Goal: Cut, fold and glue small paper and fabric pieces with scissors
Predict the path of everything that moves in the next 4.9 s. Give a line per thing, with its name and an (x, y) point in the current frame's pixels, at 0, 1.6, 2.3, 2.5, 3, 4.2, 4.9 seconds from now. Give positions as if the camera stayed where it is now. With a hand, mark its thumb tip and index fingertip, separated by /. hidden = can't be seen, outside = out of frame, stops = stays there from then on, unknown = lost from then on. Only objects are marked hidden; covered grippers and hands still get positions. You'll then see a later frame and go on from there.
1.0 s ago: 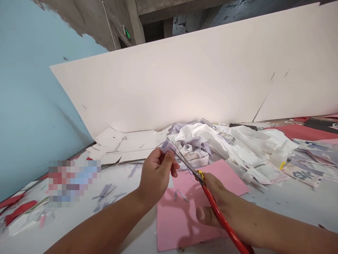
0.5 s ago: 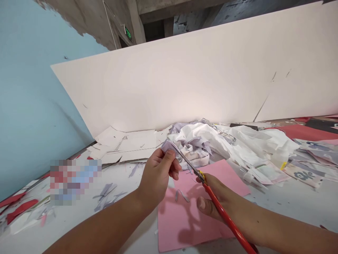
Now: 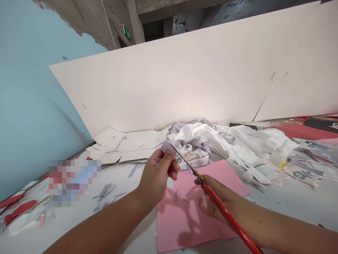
small lavender fabric piece: (167, 147) (174, 153) (174, 154) (173, 154) (172, 154) (174, 156) (174, 156)
left hand: (171, 149)/(172, 160) (179, 156)/(179, 166) (179, 156)/(179, 166) (178, 155)/(179, 166) (175, 155)/(176, 164) (179, 157)/(180, 168) (177, 157)/(179, 168)
right hand: (194, 195)/(201, 196) (198, 189)/(204, 198) (195, 187)/(208, 200) (197, 184)/(208, 200) (196, 188)/(210, 200) (202, 182)/(205, 204) (199, 182)/(209, 207)

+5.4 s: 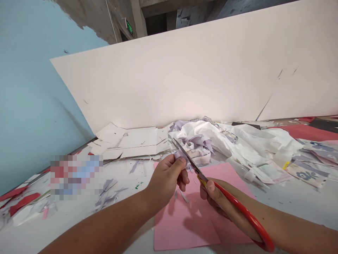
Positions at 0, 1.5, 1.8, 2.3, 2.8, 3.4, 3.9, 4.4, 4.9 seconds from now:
red and yellow scissors: (209, 183) (211, 175) (232, 172) (232, 172) (232, 172) (232, 172) (210, 176) (220, 165) (235, 174)
small lavender fabric piece: (179, 155) (190, 167) (193, 176) (194, 177) (189, 173) (174, 159) (182, 185) (180, 188) (170, 163)
left hand: (183, 158)/(183, 170) (191, 168)/(192, 178) (196, 186)/(201, 187) (191, 173)/(191, 184) (182, 163)/(183, 173) (166, 148)/(167, 153) (182, 168)/(178, 175) (184, 172)/(177, 179) (164, 152)/(163, 158)
right hand: (205, 179)/(209, 204) (212, 172)/(223, 181) (200, 177)/(201, 183) (201, 177)/(197, 178) (204, 179)/(203, 182) (204, 190)/(198, 187) (215, 182)/(218, 187) (231, 171)/(230, 176) (210, 203)/(200, 181)

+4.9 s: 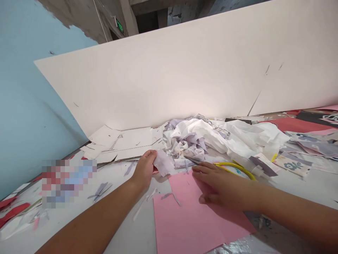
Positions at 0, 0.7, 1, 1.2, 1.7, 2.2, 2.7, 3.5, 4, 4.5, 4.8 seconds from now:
small lavender fabric piece: (164, 163) (150, 145) (166, 156) (164, 158) (164, 166) (162, 167) (166, 163) (187, 177) (164, 152) (151, 167) (151, 167)
small pink paper rectangle: (156, 169) (156, 169) (156, 169) (156, 169) (156, 169) (156, 169) (174, 157) (187, 170) (174, 149) (162, 167) (162, 167)
left hand: (157, 152)/(156, 158) (144, 143)/(145, 145) (157, 147)/(158, 151) (157, 149)/(158, 151) (155, 164)/(159, 165) (153, 169)/(151, 168) (156, 164)/(153, 161) (179, 175)/(174, 176) (158, 152)/(156, 155) (149, 156)/(147, 155) (178, 177)/(179, 177)
right hand: (202, 199)/(193, 178) (201, 185)/(194, 188) (199, 184)/(191, 178) (202, 183)/(191, 180) (200, 183)/(191, 181) (198, 183)/(192, 181) (198, 183)/(194, 180) (193, 173)/(193, 177) (194, 184)/(193, 171) (194, 174)/(194, 165) (197, 181)/(193, 167)

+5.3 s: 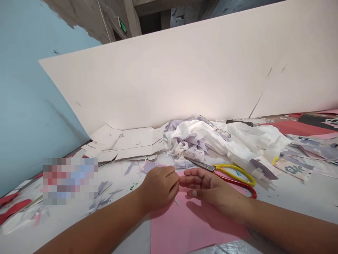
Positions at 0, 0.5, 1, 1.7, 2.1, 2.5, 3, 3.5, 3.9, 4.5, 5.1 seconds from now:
red and yellow scissors: (222, 172) (222, 172) (222, 172) (210, 169) (215, 174) (213, 163) (205, 174) (204, 179) (206, 180) stops
small lavender fabric piece: (151, 167) (151, 167) (151, 167) (151, 167) (151, 167) (151, 167) (151, 167) (151, 167) (151, 167) (157, 171) (155, 166)
lavender patterned cloth: (188, 147) (188, 147) (188, 147) (188, 147) (185, 151) (180, 148) (176, 147) (174, 149) (178, 148) stops
left hand: (174, 180)/(172, 188) (181, 192)/(178, 199) (175, 186)/(171, 195) (174, 174)/(179, 168) (168, 169)/(172, 162) (158, 157)/(160, 150) (144, 150)/(149, 142) (147, 159)/(155, 153) (150, 165)/(161, 165) (151, 171)/(157, 167) (158, 171)/(158, 171)
right hand: (192, 195)/(186, 176) (191, 191)/(189, 178) (204, 170)/(200, 164) (213, 170)/(215, 169) (226, 182)/(229, 178) (225, 173)/(231, 171) (213, 178)/(218, 178) (211, 181)/(215, 183) (211, 180)/(216, 182) (224, 188)/(222, 183) (210, 176)/(205, 174)

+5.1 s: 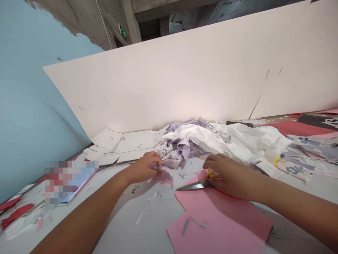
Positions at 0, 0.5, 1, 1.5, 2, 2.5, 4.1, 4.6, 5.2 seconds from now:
small pink paper rectangle: (161, 175) (195, 189) (193, 181) (187, 183) (187, 178) (174, 177) (169, 178) stops
crumpled white cloth: (198, 135) (198, 135) (198, 135) (198, 135) (198, 135) (198, 135) (178, 129) (173, 128) (173, 129)
thin white fabric sheet: (255, 142) (255, 142) (255, 142) (255, 142) (255, 142) (255, 142) (253, 136) (263, 133) (264, 132)
left hand: (160, 174)/(159, 174) (181, 186)/(185, 187) (187, 187)/(185, 181) (182, 186)/(179, 181) (179, 172)/(172, 176) (168, 171)/(167, 167) (164, 125)/(165, 119) (196, 140)/(200, 134) (208, 137)/(206, 131)
right hand: (212, 178)/(207, 176) (200, 191)/(195, 178) (198, 184)/(199, 177) (194, 181)/(198, 175) (195, 179)/(202, 177) (207, 166)/(204, 163) (235, 145)/(232, 143) (234, 128)/(226, 130) (231, 132)/(225, 131)

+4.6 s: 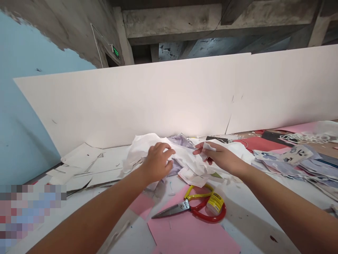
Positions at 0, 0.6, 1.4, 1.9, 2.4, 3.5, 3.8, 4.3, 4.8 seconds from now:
lavender patterned cloth: (172, 167) (172, 167) (163, 174) (154, 173) (151, 172) (155, 168) stops
crumpled white cloth: (151, 147) (152, 147) (150, 147) (150, 147) (150, 147) (150, 147) (150, 147) (158, 149) (134, 139)
thin white fabric sheet: (222, 155) (222, 154) (215, 157) (203, 167) (203, 167) (194, 155) (190, 151) (204, 150) (199, 156)
left hand: (170, 159)/(175, 154) (182, 156)/(181, 150) (154, 165)/(152, 167) (134, 187)/(131, 193) (131, 197)/(127, 198) (155, 194)/(158, 192) (205, 181)/(195, 173) (164, 140)/(162, 140) (118, 126)/(118, 125)
right hand: (203, 148)/(198, 149) (199, 153)/(196, 150) (188, 165)/(186, 171) (167, 189)/(173, 195) (158, 196)/(156, 202) unknown

